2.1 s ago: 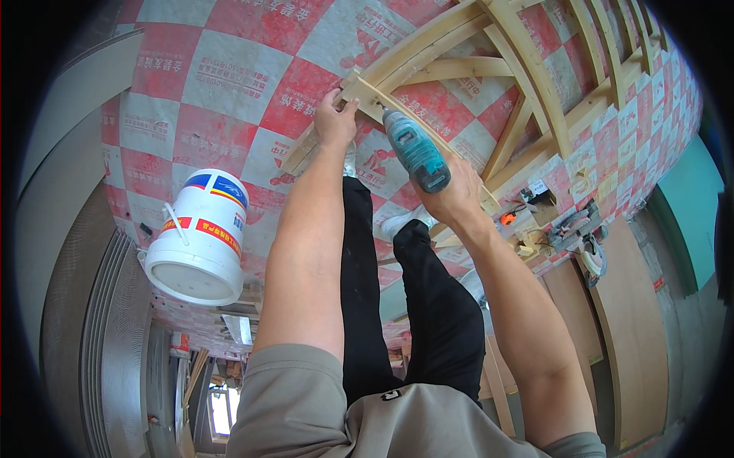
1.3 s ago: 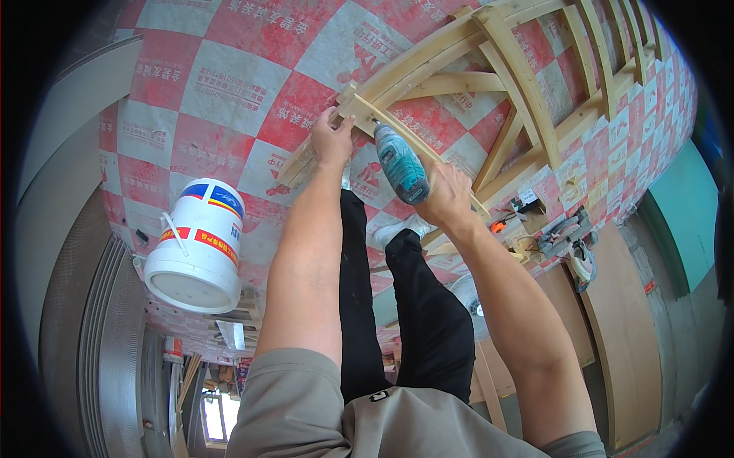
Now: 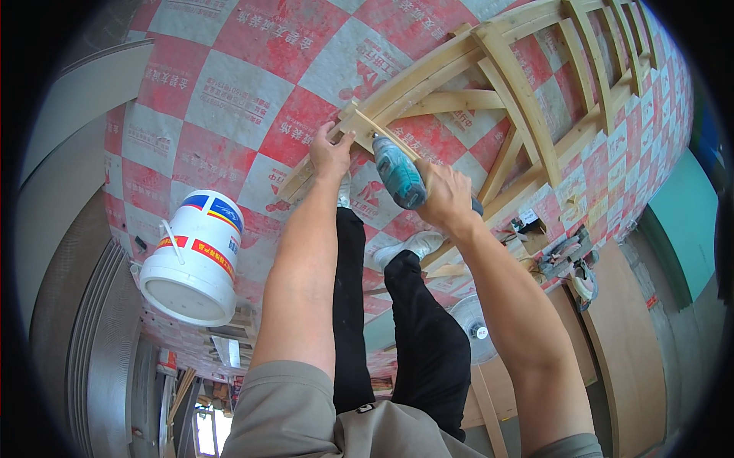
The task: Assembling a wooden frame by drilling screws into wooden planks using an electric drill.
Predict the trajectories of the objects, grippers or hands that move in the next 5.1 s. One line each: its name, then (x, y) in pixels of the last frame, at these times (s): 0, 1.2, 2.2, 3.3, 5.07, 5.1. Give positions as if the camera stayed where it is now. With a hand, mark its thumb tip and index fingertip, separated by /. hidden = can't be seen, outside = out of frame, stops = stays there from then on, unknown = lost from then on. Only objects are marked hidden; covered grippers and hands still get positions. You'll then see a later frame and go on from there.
teal cordless drill: (399, 174) (399, 179) (448, 308) (377, 213) (364, 187) (364, 185)
handful of black screws: hidden (389, 317) (398, 263) hidden hidden hidden
left hand: (354, 133)/(332, 124) (399, 299)/(394, 298) (401, 235)/(401, 249) (351, 137)/(362, 144) (384, 200)/(355, 173) (384, 200)/(355, 173)
right hand: (416, 193)/(419, 179) (420, 195)/(422, 181) (428, 326)/(427, 315) (375, 235)/(387, 225) (374, 218)/(383, 208) (375, 218)/(383, 208)

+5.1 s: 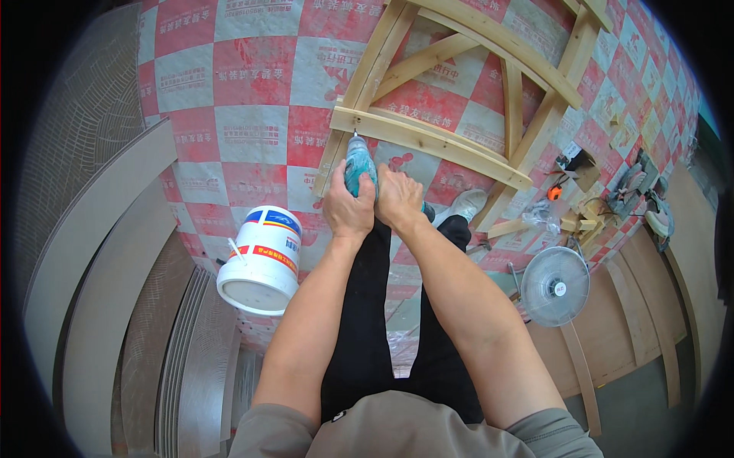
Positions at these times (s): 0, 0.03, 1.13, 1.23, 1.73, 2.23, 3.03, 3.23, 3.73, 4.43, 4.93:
teal cordless drill: (360, 167) (360, 166) (360, 176) (377, 193) (529, 289) (540, 298) (538, 281) (531, 261) (526, 235) (526, 231) (526, 226)
handful of black screws: hidden hidden hidden (338, 231) (495, 248) (526, 239) (528, 232) (514, 217) (501, 197) (501, 196) hidden
left hand: (365, 173)/(342, 159) (366, 173)/(342, 159) (334, 187)/(332, 176) (335, 211)/(337, 205) (506, 231)/(501, 229) (539, 225)/(533, 227) (535, 221)/(534, 228) (521, 205)/(523, 212) (505, 183)/(511, 190) (505, 182)/(511, 188) (546, 252)/(537, 222)
right hand: (377, 191)/(384, 180) (378, 190)/(384, 179) (384, 187)/(386, 178) (398, 210)/(400, 196) (512, 299)/(513, 288) (527, 306)/(527, 295) (527, 288)/(527, 280) (525, 271)/(531, 263) (522, 248)/(527, 238) (523, 245)/(527, 234) (521, 239)/(524, 231)

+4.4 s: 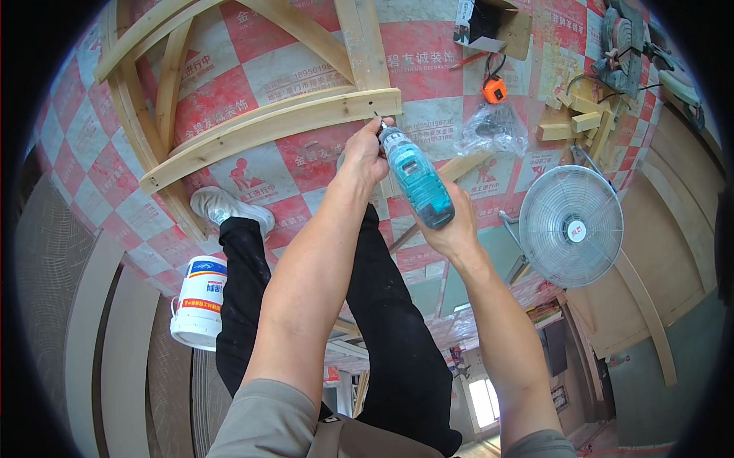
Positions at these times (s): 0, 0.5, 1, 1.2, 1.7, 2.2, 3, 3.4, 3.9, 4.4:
teal cordless drill: (417, 180) (416, 170) (407, 160) (405, 157) (406, 154) (417, 164) (435, 346) (444, 314) (441, 104) outside
handful of black screws: (380, 140) hidden hidden hidden hidden hidden (145, 340) hidden hidden hidden
left hand: (376, 117)/(390, 120) (450, 209)/(408, 158) (443, 194)/(401, 148) (440, 189)/(400, 143) (438, 180)/(398, 138) (309, 263)/(299, 245) (140, 326)/(140, 326) (124, 317)/(125, 321) (79, 263)/(83, 270) (76, 191)/(79, 206)
right hand: (419, 206)/(422, 185) (409, 197)/(421, 179) (400, 193)/(416, 171) (399, 191)/(416, 168) (408, 181)/(420, 161) (436, 192)/(438, 174) (420, 365)/(437, 353) (418, 328)/(432, 310) (413, 130)/(422, 129) outside

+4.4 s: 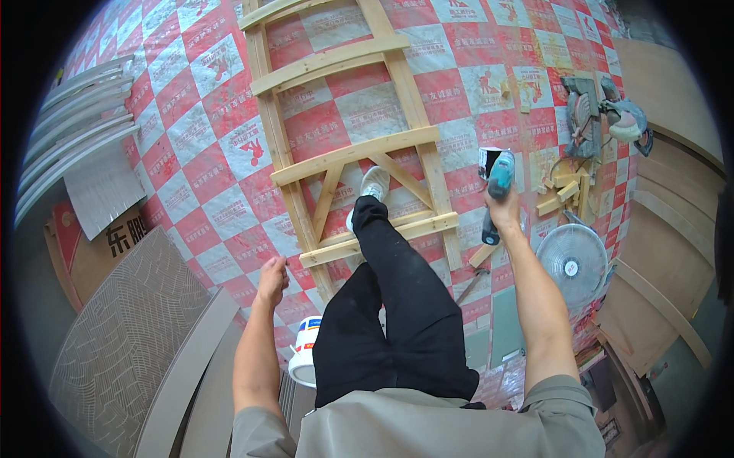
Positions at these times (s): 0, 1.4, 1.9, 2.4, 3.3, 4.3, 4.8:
teal cordless drill: (500, 179) (449, 118) stops
left hand: (283, 255)/(285, 264) (274, 183)/(276, 185) (271, 184)/(275, 185) (270, 185)/(274, 187) (271, 185)/(275, 186) (270, 182)/(272, 179) (273, 181)/(273, 176)
right hand: (485, 191)/(492, 185) (439, 132)/(446, 131) stops

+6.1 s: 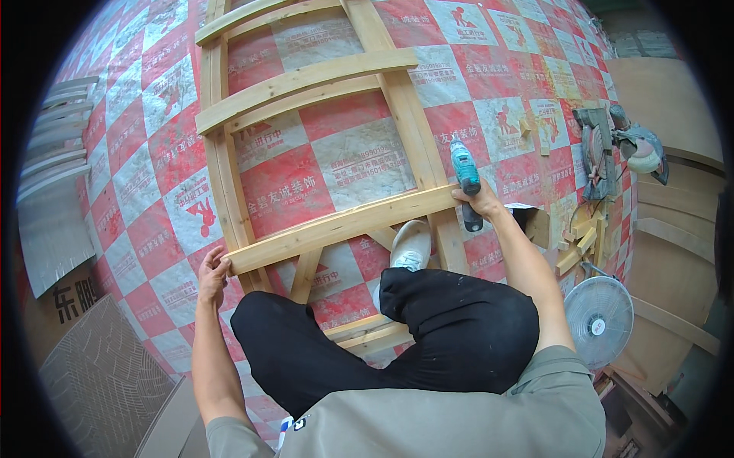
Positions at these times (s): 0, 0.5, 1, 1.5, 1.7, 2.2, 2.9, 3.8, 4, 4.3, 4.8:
teal cordless drill: (464, 169) (466, 172) (468, 172) (466, 172) (466, 172) (523, 193) (489, 223) (480, 217) (511, 210) (521, 232) (516, 265)
handful of black screws: hidden hidden hidden hidden hidden hidden (340, 185) (378, 157) (410, 144) (430, 163) (437, 216)
left hand: (229, 260)/(223, 247) (228, 262)/(233, 263) (231, 261)/(234, 262) (228, 262)/(230, 261) (228, 262)/(225, 260) (269, 255)/(268, 250) (341, 168)/(339, 177) (381, 137)/(378, 145) (423, 130)/(420, 137) (437, 148)/(434, 157) (435, 198)/(438, 206)
right hand: (452, 194)/(456, 185) (453, 197)/(456, 188) (456, 196)/(458, 188) (455, 195)/(458, 188) (457, 195)/(460, 187) (504, 212)/(508, 195) (477, 249)/(474, 229) (459, 243)/(460, 230) (489, 237)/(490, 223) (502, 256)/(502, 242) (503, 289)/(504, 282)

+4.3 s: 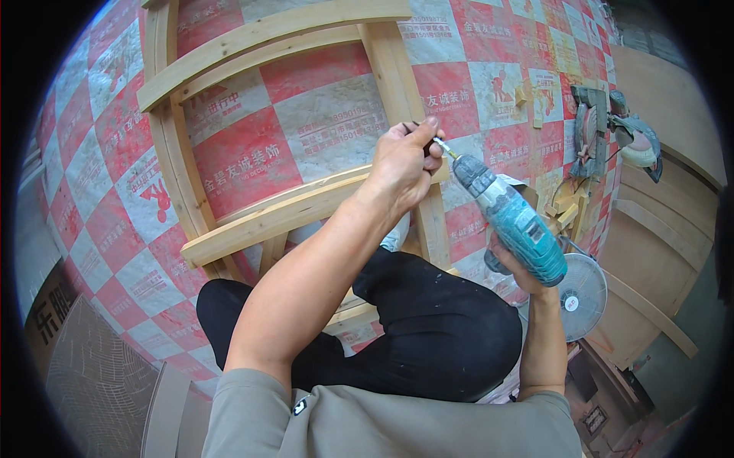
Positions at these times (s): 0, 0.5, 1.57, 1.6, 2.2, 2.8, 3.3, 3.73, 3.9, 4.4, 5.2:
teal cordless drill: (516, 224) (505, 256) (494, 220) (493, 220) (492, 218) (487, 210) (475, 207) (468, 201) (466, 195) (471, 188) (454, 229)
wooden rung plank: (314, 207) (314, 207) (314, 207) (314, 207) (314, 207) (325, 202) (324, 205) (322, 203) (321, 204) (320, 205) (296, 240)
handful of black screws: (420, 136) (421, 195) (422, 199) (423, 199) (419, 196) hidden hidden hidden hidden hidden (284, 213)
left hand: (429, 120)/(425, 129) (421, 173)/(423, 182) (432, 175)/(435, 184) (431, 175)/(434, 184) (428, 176)/(431, 185) (344, 185)/(338, 172) (347, 187)/(338, 175) (347, 185)/(339, 175) (348, 185)/(339, 175) (349, 183)/(341, 171) (261, 192)/(279, 188)
right hand: (492, 248)/(494, 233) (490, 281)/(491, 273) (486, 244)/(487, 228) (485, 244)/(487, 228) (484, 243)/(488, 230) (489, 234)/(493, 220) (483, 229)/(485, 215) (479, 223)/(482, 207) (476, 219)/(477, 202) (485, 207)/(481, 193) (434, 270)/(429, 248)

